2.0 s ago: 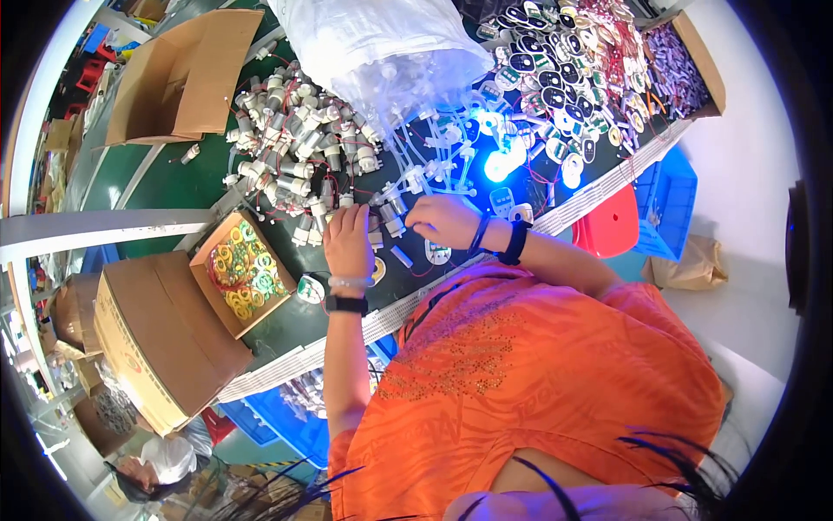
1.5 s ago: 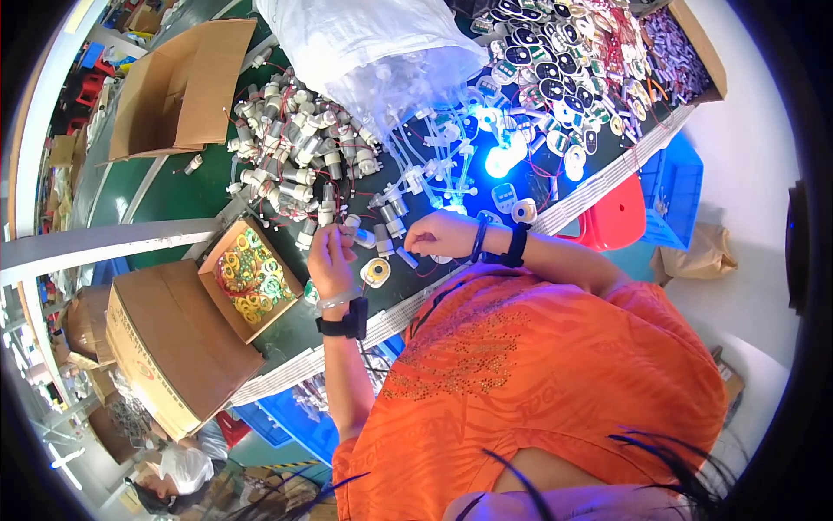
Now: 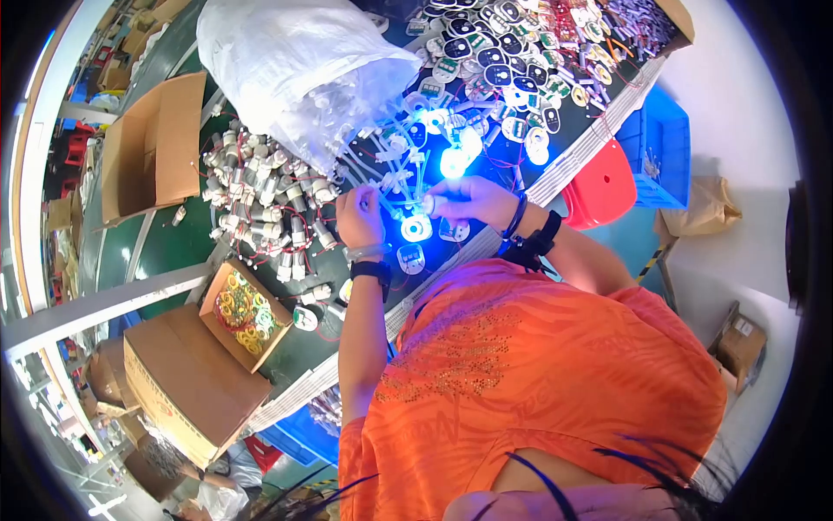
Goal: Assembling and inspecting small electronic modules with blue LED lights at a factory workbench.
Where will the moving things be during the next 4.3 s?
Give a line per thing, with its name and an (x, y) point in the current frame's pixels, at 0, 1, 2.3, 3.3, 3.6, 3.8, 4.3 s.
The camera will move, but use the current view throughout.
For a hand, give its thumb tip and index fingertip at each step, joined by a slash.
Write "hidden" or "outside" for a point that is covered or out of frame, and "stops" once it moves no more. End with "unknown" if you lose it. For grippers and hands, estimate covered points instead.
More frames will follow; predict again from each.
small grey and white pump motor: (439, 203) (402, 219) (427, 237) (436, 232) (457, 245) (462, 238) (448, 226)
clear tube with white connector: (387, 208) (385, 274) (425, 280) (449, 263) (450, 260) (495, 264) (472, 254)
left hand: (374, 193)/(367, 189) (354, 250)/(348, 237) (399, 263)/(396, 255) (409, 250)/(409, 244) (430, 249)/(435, 239) (410, 245)/(402, 235) (409, 262)/(392, 249)
right hand: (440, 209)/(427, 201) (403, 237)/(390, 209) (424, 251)/(415, 242) (459, 209)/(445, 220) (515, 242)/(466, 224) (488, 245)/(481, 256) (459, 207)/(446, 213)

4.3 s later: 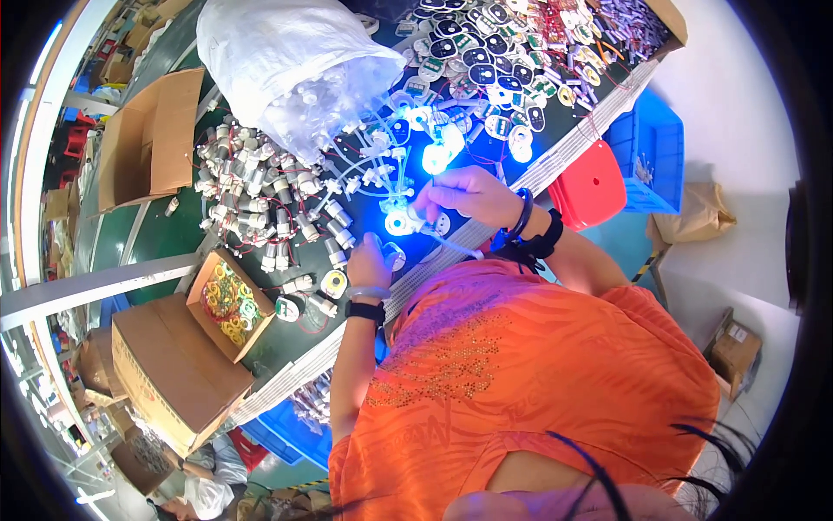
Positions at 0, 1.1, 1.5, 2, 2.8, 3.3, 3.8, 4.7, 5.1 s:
small grey and white pump motor: (423, 215) hidden hidden hidden hidden hidden hidden (391, 229) (384, 232)
clear tube with white connector: (445, 242) hidden hidden hidden hidden hidden hidden (419, 212) (406, 206)
white oval plate with green circuit board: (392, 257) (371, 250) (352, 246) (354, 248) (344, 244) (341, 244) (339, 231) (347, 236) (339, 240)
left hand: (392, 257)/(375, 243) (365, 256)/(364, 245) (350, 256)/(349, 248) (356, 257)/(354, 247) (351, 253)/(350, 246) (344, 252)/(342, 240) (336, 244)/(327, 230) (334, 238)/(327, 228) (327, 243)/(322, 232)
right hand: (432, 195)/(420, 202) (371, 237)/(375, 233) (375, 244)/(374, 241) (375, 245)/(373, 240) (360, 242)/(362, 237) (355, 247)/(359, 245) (360, 232)/(361, 236) (447, 235)/(436, 226) (408, 191)/(404, 190)

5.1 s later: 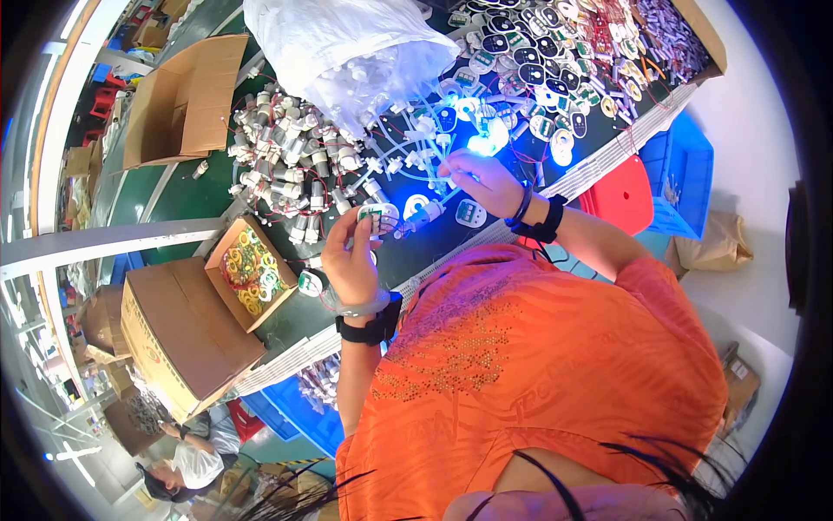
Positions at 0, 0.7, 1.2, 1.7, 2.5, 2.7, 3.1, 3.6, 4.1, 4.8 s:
small grey and white pump motor: (424, 216) (379, 266) (359, 336) (347, 379) hidden hidden hidden hidden hidden hidden
clear tube with white connector: (449, 193) (399, 237) (371, 327) (337, 364) hidden hidden hidden hidden hidden hidden
white oval plate with green circuit board: (379, 219) (357, 255) (341, 320) (327, 434) hidden hidden hidden hidden hidden hidden
white disc with blue LED ring: (480, 147) (480, 147) (480, 147) (480, 147) (480, 147) (480, 147) (486, 149) (504, 91) (448, 114) (425, 122)
left hand: (365, 221)/(361, 209) (341, 261)/(339, 248) (315, 323)/(326, 306) (295, 445)/(307, 427) (301, 365)/(297, 371) (284, 353)/(281, 355) (251, 399)/(247, 391) (254, 323)/(249, 310) (379, 179)/(392, 168) (400, 298)/(401, 266)
right hand: (453, 178)/(448, 177) (372, 250)/(346, 246) (375, 349)/(372, 334) (364, 337)/(349, 327) (423, 246)/(422, 243) (453, 217)/(451, 211) (491, 162)/(487, 131) (510, 84)/(492, 91) (462, 98)/(406, 118) (428, 113)/(407, 122)

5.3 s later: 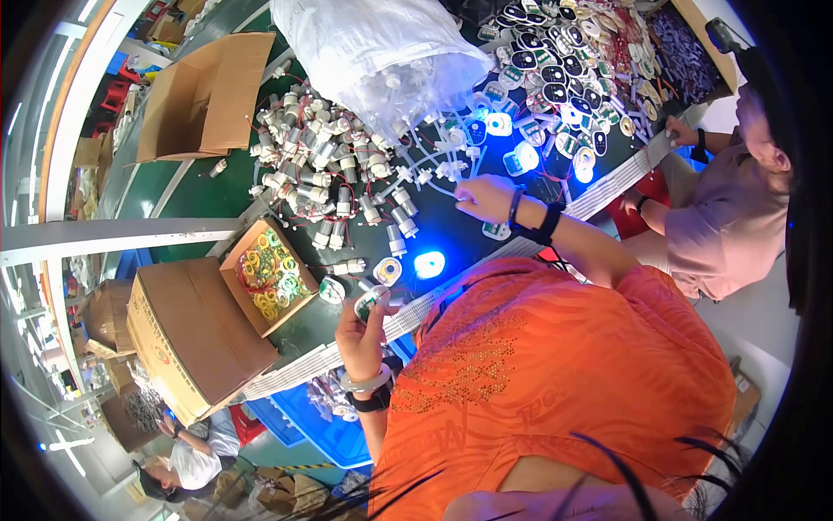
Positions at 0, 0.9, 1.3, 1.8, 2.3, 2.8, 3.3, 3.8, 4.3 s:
white oval plate with green circuit board: (371, 302) (417, 267) (437, 231) (449, 220) stops
small grey and white pump motor: (405, 201) (398, 210) (490, 154) (480, 171) (479, 195) (477, 206) (485, 217) stops
clear tube with white connector: hidden hidden (464, 197) (450, 175) (457, 221) (459, 227) (465, 238) (466, 244) (472, 245)
left hand: (379, 304)/(378, 292) (420, 270)/(418, 263) (439, 232)/(425, 223) (463, 198)/(458, 182) (447, 207)/(446, 198) (452, 218)/(451, 209) (456, 233)/(454, 227) stops
right hand: (456, 208)/(457, 197) (403, 232)/(402, 217) (480, 161)/(489, 152) (468, 182)/(470, 179) (477, 211)/(470, 184) (478, 223)/(466, 194) (491, 235)/(473, 209) (489, 240)/(471, 220) (488, 234)/(474, 227)

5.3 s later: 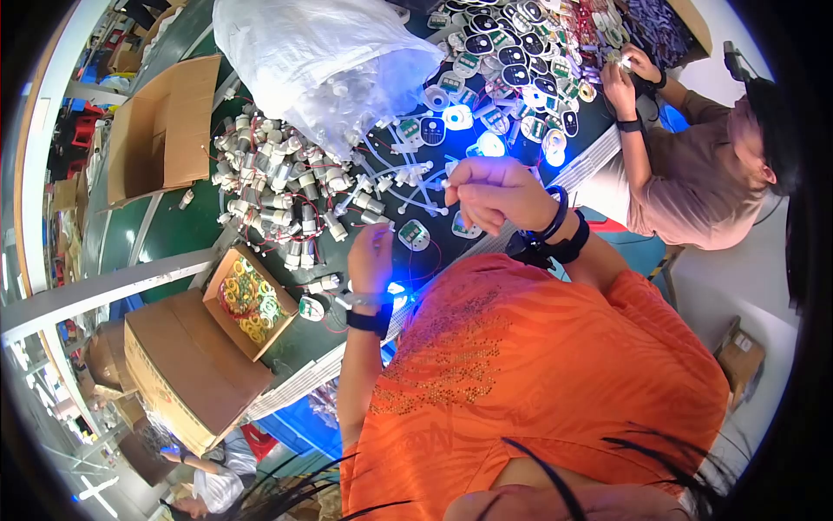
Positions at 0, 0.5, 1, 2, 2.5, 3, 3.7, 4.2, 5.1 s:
white oval plate with green circuit board: (414, 234) (415, 244) (382, 261) (377, 251) (382, 252) (380, 250) (387, 251) (379, 251) (376, 254)
left hand: (392, 232)/(386, 225) (415, 246)/(399, 236) (397, 269)/(391, 253) (382, 265)/(380, 253) (387, 266)/(383, 252) (386, 264)/(382, 253) (394, 264)/(387, 248) (385, 266)/(379, 250) (382, 266)/(371, 247)
right hand: (462, 189)/(452, 201) (424, 228)/(423, 235) (407, 258)/(410, 258) (401, 253)/(401, 248) (399, 251)/(399, 246) (399, 251)/(399, 245) (405, 250)/(403, 244) (397, 253)/(396, 247) (391, 257)/(394, 256)

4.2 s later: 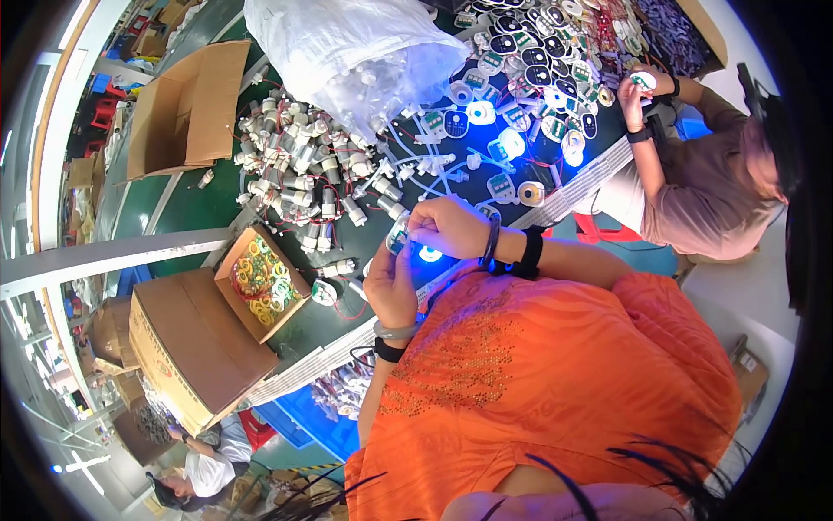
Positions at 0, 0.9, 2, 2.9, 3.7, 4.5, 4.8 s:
white oval plate with green circuit board: (398, 234) (395, 235) (406, 226) (420, 196) (401, 190) hidden hidden
left hand: (403, 250)/(397, 234) (401, 249)/(391, 229) (410, 241)/(402, 225) (227, 269)/(226, 244) (189, 49)/(195, 62) (195, 19)/(188, 20) (197, 25)/(194, 19)
right hand: (415, 237)/(415, 231) (410, 240)/(413, 239) (422, 230)/(424, 226) (450, 211)/(437, 201) (200, 15)/outside (192, 25)/(202, 4) (194, 17)/(205, 4)

